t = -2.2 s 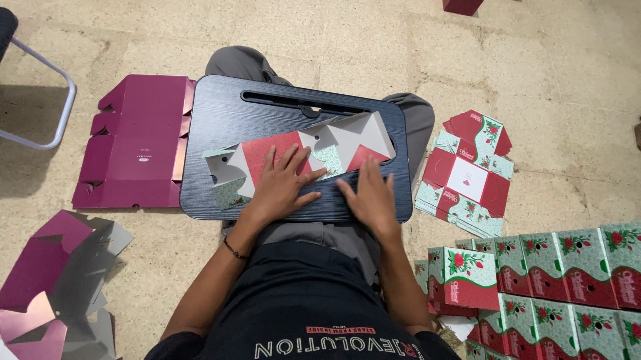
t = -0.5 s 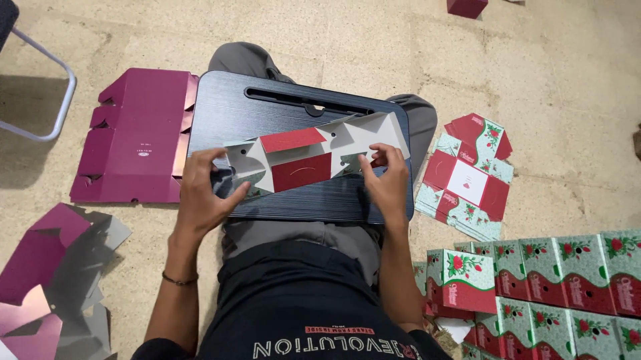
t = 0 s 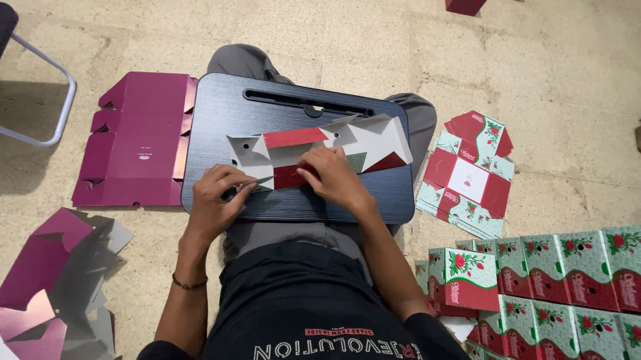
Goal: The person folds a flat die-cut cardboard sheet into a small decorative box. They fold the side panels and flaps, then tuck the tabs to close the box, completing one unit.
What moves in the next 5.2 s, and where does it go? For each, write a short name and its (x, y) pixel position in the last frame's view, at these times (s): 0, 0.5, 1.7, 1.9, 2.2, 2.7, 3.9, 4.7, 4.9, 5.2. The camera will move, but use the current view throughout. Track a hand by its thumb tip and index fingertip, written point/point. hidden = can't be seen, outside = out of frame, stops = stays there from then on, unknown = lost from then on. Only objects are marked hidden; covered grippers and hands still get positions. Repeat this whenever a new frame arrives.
red and mint floral cardboard box: (311, 153) (325, 171) (328, 167) (328, 167) (329, 166) (327, 160) (336, 147) (305, 143) stops
left hand: (259, 183)/(258, 182) (281, 176)/(282, 173) (293, 184)/(297, 185) (296, 187)/(302, 186) (294, 183)/(301, 182) (290, 178)/(299, 176) (290, 193)/(305, 172) (299, 171)/(302, 167) stops
right hand: (299, 173)/(297, 167) (293, 178)/(289, 174) (323, 179)/(319, 178) (329, 179)/(323, 181) (340, 184)/(337, 179) (359, 188)/(353, 181) (312, 191)/(324, 185) (324, 184)/(319, 177) (326, 186)/(321, 183) (327, 185)/(321, 182)

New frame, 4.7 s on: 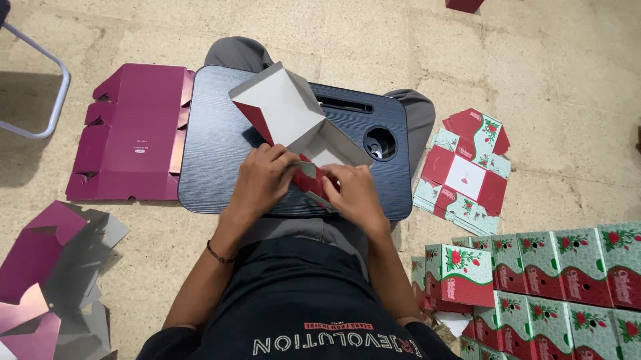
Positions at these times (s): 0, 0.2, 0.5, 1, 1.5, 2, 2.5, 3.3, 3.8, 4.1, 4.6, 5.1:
red and mint floral cardboard box: (303, 138) (303, 138) (302, 138) (304, 137) (296, 137) (294, 130) (312, 118) (323, 114) (316, 138) stops
left hand: (297, 166)/(300, 163) (299, 167)/(299, 162) (301, 168)/(302, 165) (306, 177)/(313, 175) (300, 171)/(303, 172) (304, 171)/(309, 169) (274, 156)/(294, 139) (289, 84)/(285, 96) (280, 127)/(282, 132) (278, 124)/(280, 133) (273, 127)/(274, 141) (274, 138)/(269, 150)
right hand: (322, 180)/(317, 172) (324, 181)/(318, 178) (325, 181)/(319, 177) (323, 176)/(318, 176) (323, 183)/(331, 180) (318, 171)/(316, 160) (318, 180)/(321, 153) (368, 109)/(369, 126) (352, 136)/(359, 159) (346, 135)/(354, 161) (342, 139)/(348, 163) (339, 144)/(344, 165)

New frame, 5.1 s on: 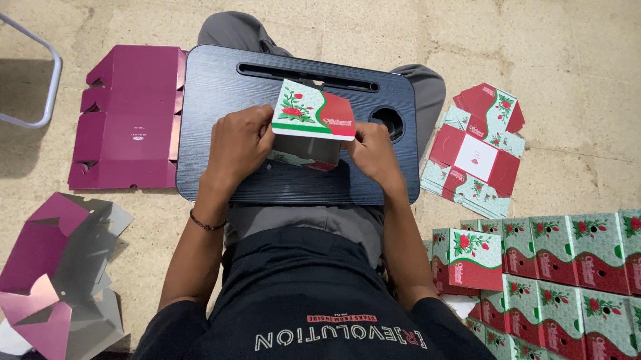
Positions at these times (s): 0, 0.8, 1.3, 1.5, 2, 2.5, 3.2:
red and mint floral cardboard box: (311, 123) (312, 122) (314, 123) (315, 123) (325, 129) (325, 119) (323, 118)
left hand: (270, 122)/(265, 135) (271, 125)/(269, 132) (273, 125)/(270, 132) (274, 126)/(272, 131) (293, 152)/(287, 117) (294, 144)/(300, 137) (293, 144)/(295, 141)
right hand: (340, 128)/(345, 150) (341, 126)/(350, 152) (341, 129)/(350, 152) (341, 130)/(349, 151) (362, 170)/(371, 140) (349, 156)/(351, 142) (349, 155)/(352, 149)

